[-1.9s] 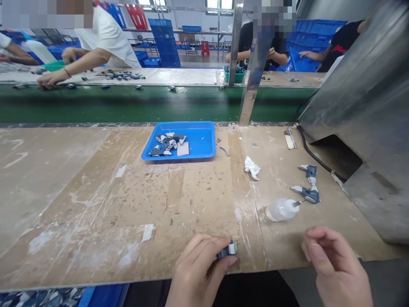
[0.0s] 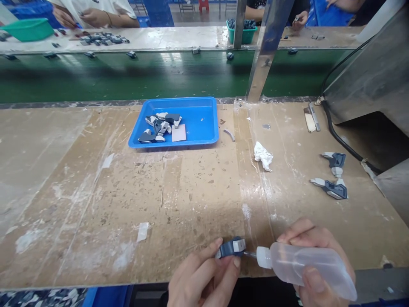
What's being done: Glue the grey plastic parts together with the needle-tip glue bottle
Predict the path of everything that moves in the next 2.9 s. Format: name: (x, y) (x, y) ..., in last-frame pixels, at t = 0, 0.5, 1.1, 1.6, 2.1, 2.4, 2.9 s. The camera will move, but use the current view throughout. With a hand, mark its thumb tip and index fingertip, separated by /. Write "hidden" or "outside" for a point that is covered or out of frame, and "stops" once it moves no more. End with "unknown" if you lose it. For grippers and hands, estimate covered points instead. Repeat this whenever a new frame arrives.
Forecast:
needle-tip glue bottle: (308, 267) (322, 272) (338, 264) (323, 270) (318, 281) (315, 278) (323, 276)
grey and white plastic part: (231, 247) (232, 248) (240, 264) (241, 257) (240, 256) (240, 254) (240, 253)
left hand: (222, 257)/(234, 273) (222, 258)/(233, 273) (254, 298)/(240, 274) (234, 258)/(239, 268) (234, 253)/(240, 263) (234, 251)/(239, 264) (231, 249)/(239, 262)
right hand: (302, 263)/(291, 248) (324, 271)/(306, 251) (340, 259)/(319, 246) (311, 263)/(302, 251) (299, 276)/(298, 259) (296, 274)/(296, 257) (306, 271)/(304, 254)

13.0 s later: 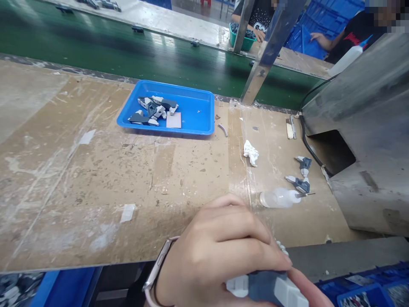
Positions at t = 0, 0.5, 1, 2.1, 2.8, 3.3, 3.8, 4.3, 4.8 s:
grey and white plastic part: (265, 287) (259, 281) (174, 243) stops
crumpled white tissue: (251, 153) (251, 153) hidden (205, 208) (197, 228) (201, 233) (198, 226) (203, 229) (208, 231)
left hand: outside/(290, 271) (285, 285)/(293, 286) (191, 240)/(188, 232) (178, 236)/(184, 227) (177, 238)/(188, 224) stops

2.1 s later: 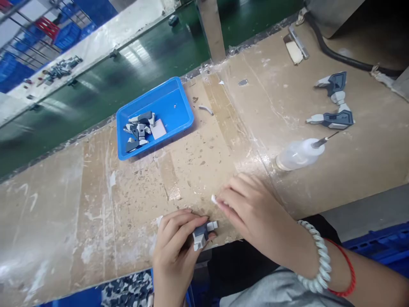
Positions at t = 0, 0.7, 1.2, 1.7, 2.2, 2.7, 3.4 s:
crumpled white tissue: (215, 200) (209, 223) (216, 226) (212, 220) (219, 220) (226, 220) (218, 210)
right hand: (224, 203)/(223, 212) (209, 229)/(215, 235) (211, 225)/(218, 234) (211, 221)/(219, 228) (209, 224)/(215, 231) (211, 220)/(214, 230) (210, 203)/(209, 211)

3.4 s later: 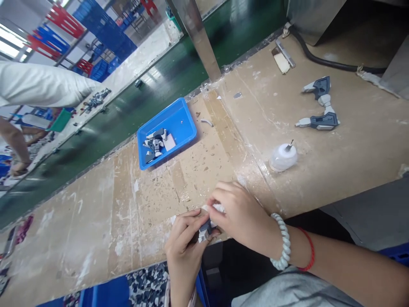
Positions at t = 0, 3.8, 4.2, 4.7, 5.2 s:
needle-tip glue bottle: (284, 158) (284, 158) (284, 158) (287, 157) (321, 160)
grey and white plastic part: (321, 122) (257, 237) (227, 215) (234, 213) (230, 202)
crumpled white tissue: (217, 209) (221, 183) stops
left hand: (215, 229)/(209, 217) (245, 238)/(239, 227) (223, 213)/(224, 205) (233, 220)/(234, 207) (227, 212)/(230, 211)
right hand: (212, 204)/(212, 211) (263, 239)/(247, 236) (304, 198)/(321, 187) (271, 170)/(276, 151) (330, 170)/(317, 150)

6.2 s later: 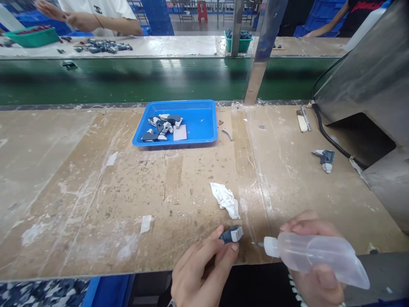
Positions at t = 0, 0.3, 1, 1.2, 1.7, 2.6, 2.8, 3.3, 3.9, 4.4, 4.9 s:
needle-tip glue bottle: (316, 256) (309, 259) (299, 257) (300, 257) (330, 245) (329, 243) (345, 239) (337, 235) (319, 239) (321, 237) (331, 239)
grey and white plastic part: (231, 235) (231, 236) (232, 235) (232, 235) (236, 240) (248, 243) (249, 242) (244, 238) (242, 234) stops
left hand: (220, 245)/(234, 247) (227, 248)/(233, 251) (227, 247)/(228, 247) (228, 250)/(230, 247) (226, 261)/(237, 262) (244, 257)/(247, 244) (242, 255)/(249, 251) (239, 246)/(241, 252) (230, 239)/(240, 253) stops
right hand: (315, 262)/(296, 238) (315, 291)/(291, 240) (299, 300)/(283, 239) (304, 295)/(282, 236) (341, 247)/(310, 230) (315, 242)/(299, 228) (327, 236)/(312, 224) (319, 232)/(302, 225) (288, 234)/(290, 229) (296, 233)/(289, 226) (303, 236)/(298, 222)

